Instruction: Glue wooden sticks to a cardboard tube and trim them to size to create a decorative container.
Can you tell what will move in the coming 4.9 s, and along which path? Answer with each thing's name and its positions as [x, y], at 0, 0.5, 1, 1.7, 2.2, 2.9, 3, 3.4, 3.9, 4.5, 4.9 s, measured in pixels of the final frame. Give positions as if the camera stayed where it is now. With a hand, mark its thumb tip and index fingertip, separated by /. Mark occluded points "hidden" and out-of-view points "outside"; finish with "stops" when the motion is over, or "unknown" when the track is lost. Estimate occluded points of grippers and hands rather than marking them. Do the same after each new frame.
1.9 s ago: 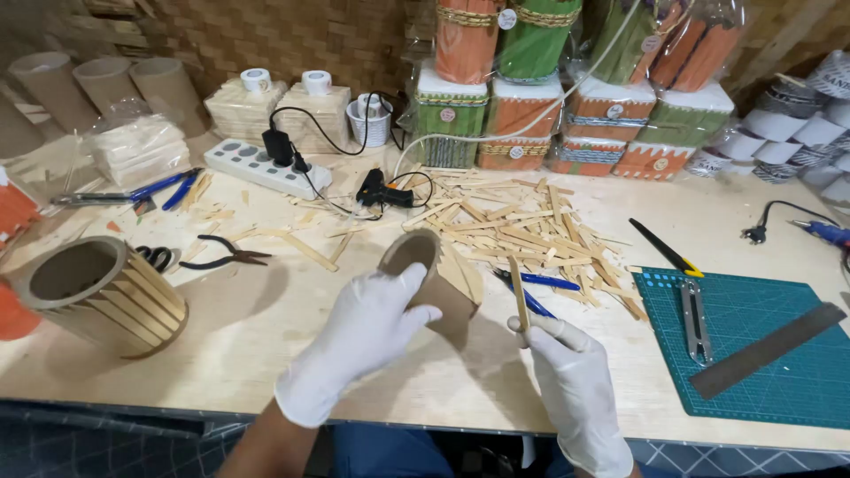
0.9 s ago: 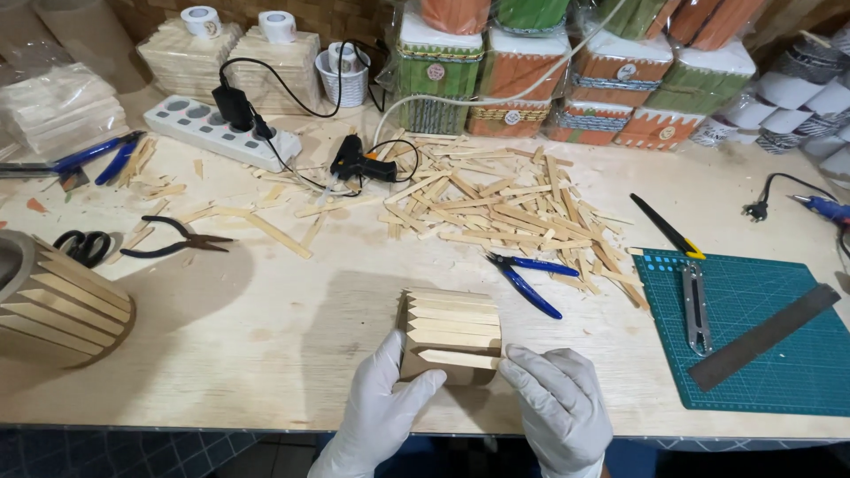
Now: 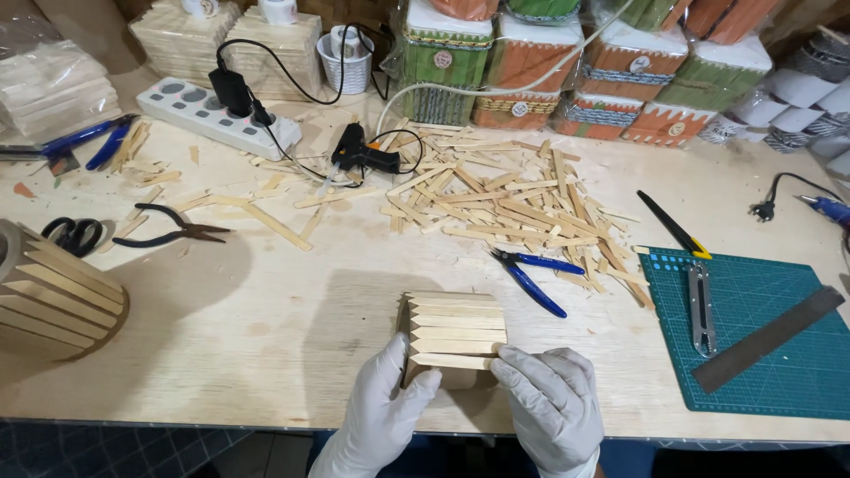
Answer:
pointed wooden stick: [453, 361] [450, 361] [453, 360] [458, 375] [451, 385] stops
left hand: [437, 369]/[442, 326] [429, 363]/[439, 322] [424, 361]/[434, 324] [429, 377]/[435, 345] [427, 377]/[429, 373] [437, 384]/[447, 351] [437, 381]/[440, 350] [436, 384]/[436, 348] [442, 386]/[443, 353] [441, 395]/[432, 359] [441, 385]/[436, 348]
right hand: [506, 371]/[499, 360] [502, 368]/[495, 360] [536, 364]/[533, 347] [491, 374]/[490, 378] [487, 385]/[492, 394] [479, 385]/[478, 363] [478, 385]/[482, 375] [474, 389]/[473, 359] [457, 387]/[467, 344] [482, 387]/[471, 363] [476, 397]/[468, 362]

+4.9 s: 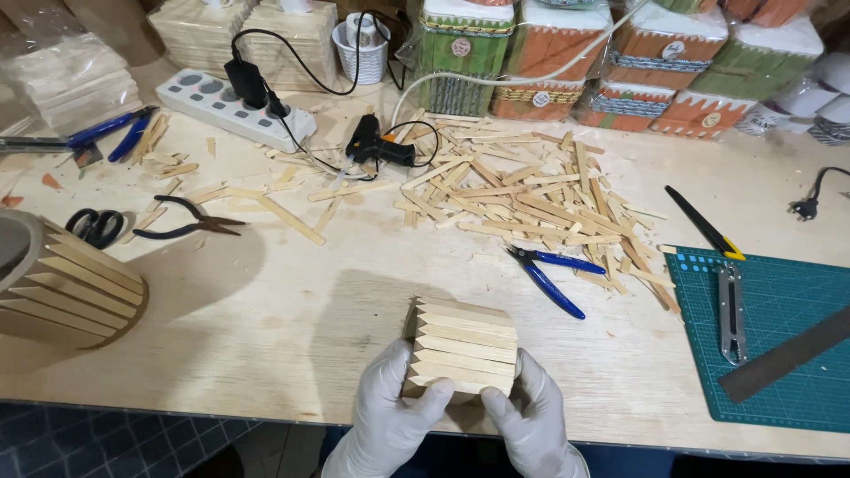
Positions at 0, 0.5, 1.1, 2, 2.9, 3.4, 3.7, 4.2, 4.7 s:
cardboard tube partly covered with sticks: [462, 347] [465, 349] [463, 343] [366, 213] [353, 194] stops
round-ended wooden stick: hidden hidden [503, 226] [503, 226] [503, 226] [503, 226] [500, 228] [511, 208] [512, 262]
left hand: [449, 379]/[445, 341] [450, 392]/[445, 337] [448, 373]/[445, 335] [392, 223]/[361, 208] [394, 210]/[369, 178] [464, 220]/[477, 212] [469, 232]/[458, 215] [467, 208]/[468, 205] [480, 239]/[489, 239]
right hand: [485, 392]/[478, 356] [488, 390]/[480, 344] [505, 389]/[480, 354] [571, 370]/[543, 356] [580, 368]/[547, 372] [555, 366]/[537, 378] [555, 366]/[536, 372] [554, 359]/[536, 367] [554, 295]/[554, 292]

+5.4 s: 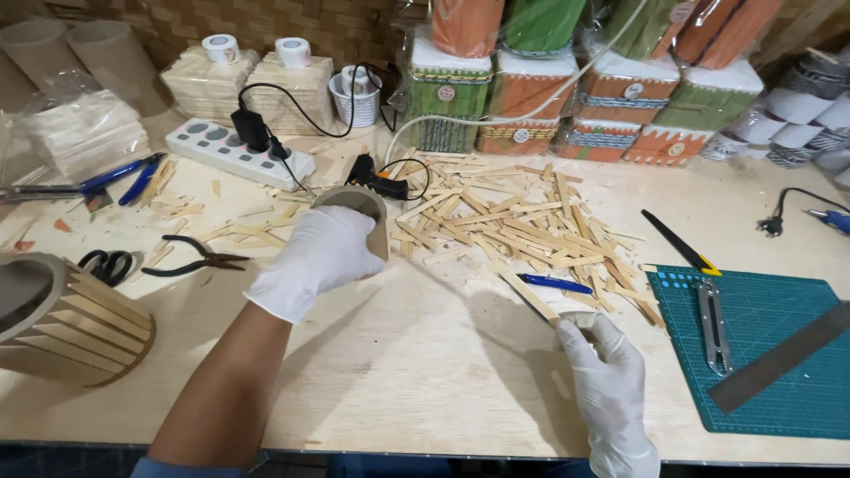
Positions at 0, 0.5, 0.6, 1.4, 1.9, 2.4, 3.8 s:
cardboard tube partly covered with sticks: [353, 228] [447, 233] [479, 251] [502, 289] [502, 294] stops
round-ended wooden stick: [527, 295] [535, 301] [530, 308] [507, 320] stops
left hand: [371, 258]/[357, 248] [450, 259]/[459, 246] [479, 284]/[483, 273] [489, 331]/[506, 307] [489, 334]/[501, 303] [492, 333]/[502, 301] [494, 319]/[502, 308]
right hand: [561, 325]/[556, 330] [568, 325]/[562, 332] [561, 329]/[557, 325] [551, 340]/[557, 338] stops

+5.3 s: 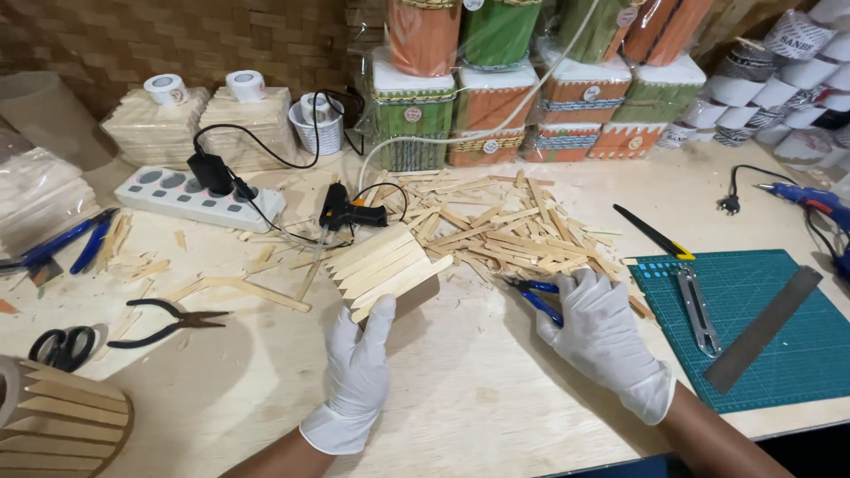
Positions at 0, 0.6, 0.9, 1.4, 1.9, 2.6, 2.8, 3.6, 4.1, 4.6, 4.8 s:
cardboard tube partly covered with sticks: [382, 274] [374, 273] [387, 278] [389, 278] [392, 279] [391, 278] [392, 281] [397, 283] [431, 297] stops
pointed wooden stick: [390, 284] [381, 280] [396, 294] [396, 292] [400, 295] [399, 294] [399, 296] [402, 296] [435, 312] stops
round-ended wooden stick: [402, 288] [394, 286] [408, 300] [408, 298] [412, 301] [412, 302] [410, 302] [413, 304] [441, 323] stops
blue-handled flush cutters: [539, 296] [463, 311] [474, 312] [476, 311] [474, 314] [474, 321] [472, 319] [478, 319] [531, 289] [542, 294] [542, 294]
left hand: [385, 305]/[378, 285] [377, 305]/[370, 280] [390, 313]/[387, 284] [390, 311]/[389, 282] [396, 313]/[393, 286] [394, 311]/[394, 284] [390, 310]/[390, 287] [392, 312]/[395, 293] [426, 325]/[433, 302] stops
right hand: [536, 309]/[573, 290] [466, 328]/[463, 332] [476, 325]/[475, 325] [479, 327]/[471, 292] [476, 329]/[468, 300] [474, 334]/[476, 333] [475, 331]/[479, 342] [479, 332]/[478, 331] [490, 318]/[500, 299] stops

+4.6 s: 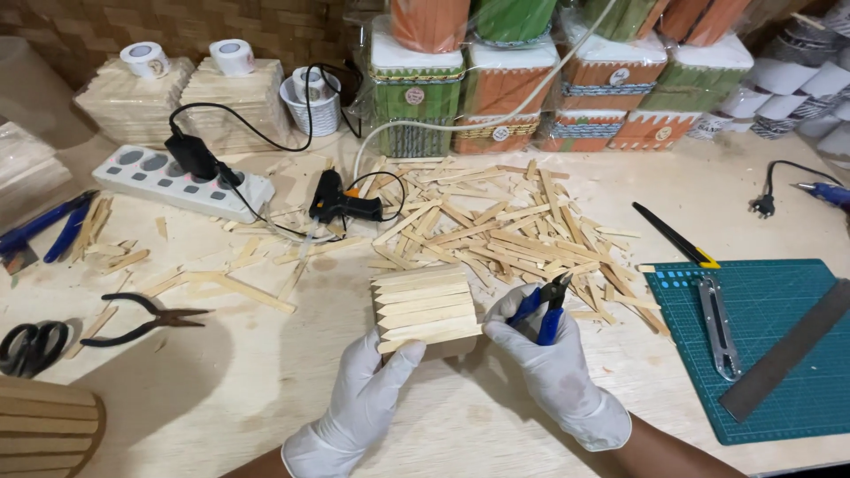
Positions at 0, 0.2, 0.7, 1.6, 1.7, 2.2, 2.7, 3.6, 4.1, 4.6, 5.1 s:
cardboard tube partly covered with sticks: [425, 312] [426, 310] [424, 311] [382, 288] [372, 283] [376, 287] [371, 286] [383, 299] [387, 300] stops
pointed wooden stick: [429, 328] [429, 327] [428, 326] [387, 298] [378, 297] [384, 304] [377, 304] [393, 325] [397, 325] [403, 327] [399, 312]
round-ended wooden stick: [433, 337] [434, 337] [434, 335] [401, 307] [392, 303] [396, 309] [391, 309] [408, 330] [412, 331] [416, 332] [425, 303]
blue-handled flush cutters: [545, 307] [545, 307] [540, 302] [508, 325] [488, 334] [481, 339] [482, 349] [479, 346] [478, 345] [482, 347] [494, 322]
left hand: [417, 344]/[428, 317] [415, 343]/[425, 313] [413, 340]/[424, 315] [376, 319]/[379, 294] [367, 317]/[368, 291] [372, 325]/[376, 307] [366, 326]/[367, 296] [384, 345]/[387, 310] [387, 345]/[390, 311] [393, 347]/[394, 314] [394, 341]/[392, 305]
right hand: [488, 325]/[506, 313] [488, 324]/[504, 315] [486, 325]/[501, 313] [499, 333]/[480, 324] [481, 347]/[472, 334] [463, 359]/[460, 337] [466, 358]/[458, 320] [470, 357]/[469, 352] [469, 357]/[465, 347] [468, 353]/[486, 358] [479, 328]/[481, 338]

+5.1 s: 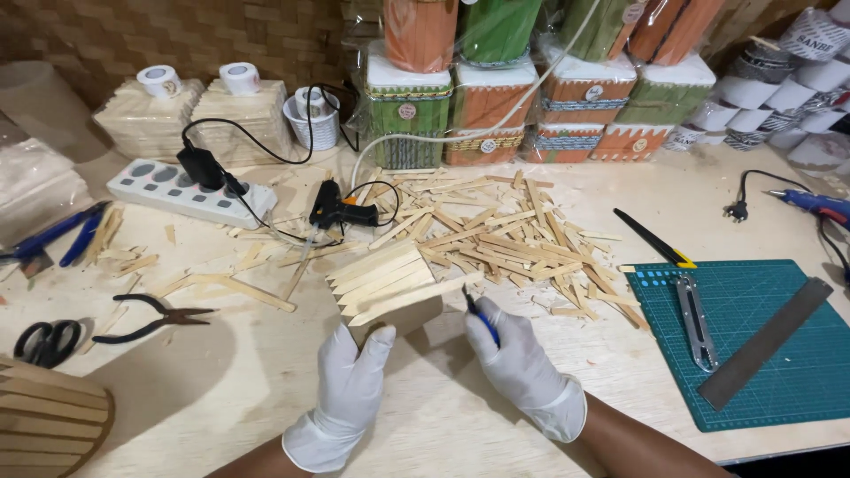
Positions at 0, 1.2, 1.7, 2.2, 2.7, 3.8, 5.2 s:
cardboard tube partly covered with sticks: [385, 289] [376, 272] stops
round-ended wooden stick: [416, 299] [420, 259] [457, 283] [483, 300] [476, 296] stops
blue-handled flush cutters: [481, 316] [510, 282] [523, 300] [519, 304] [521, 303] [517, 313] [513, 313]
left hand: [386, 327]/[385, 296] [443, 241]/[445, 198] [486, 316]/[477, 265] [467, 311]/[477, 314] [459, 305]/[479, 318] [462, 310]/[471, 298] [462, 309]/[467, 296]
right hand: [466, 321]/[469, 332] [495, 289]/[504, 283] [511, 306]/[519, 287] [516, 318]/[504, 276] [518, 319]/[516, 293] [514, 319]/[512, 317] [511, 319]/[515, 320]

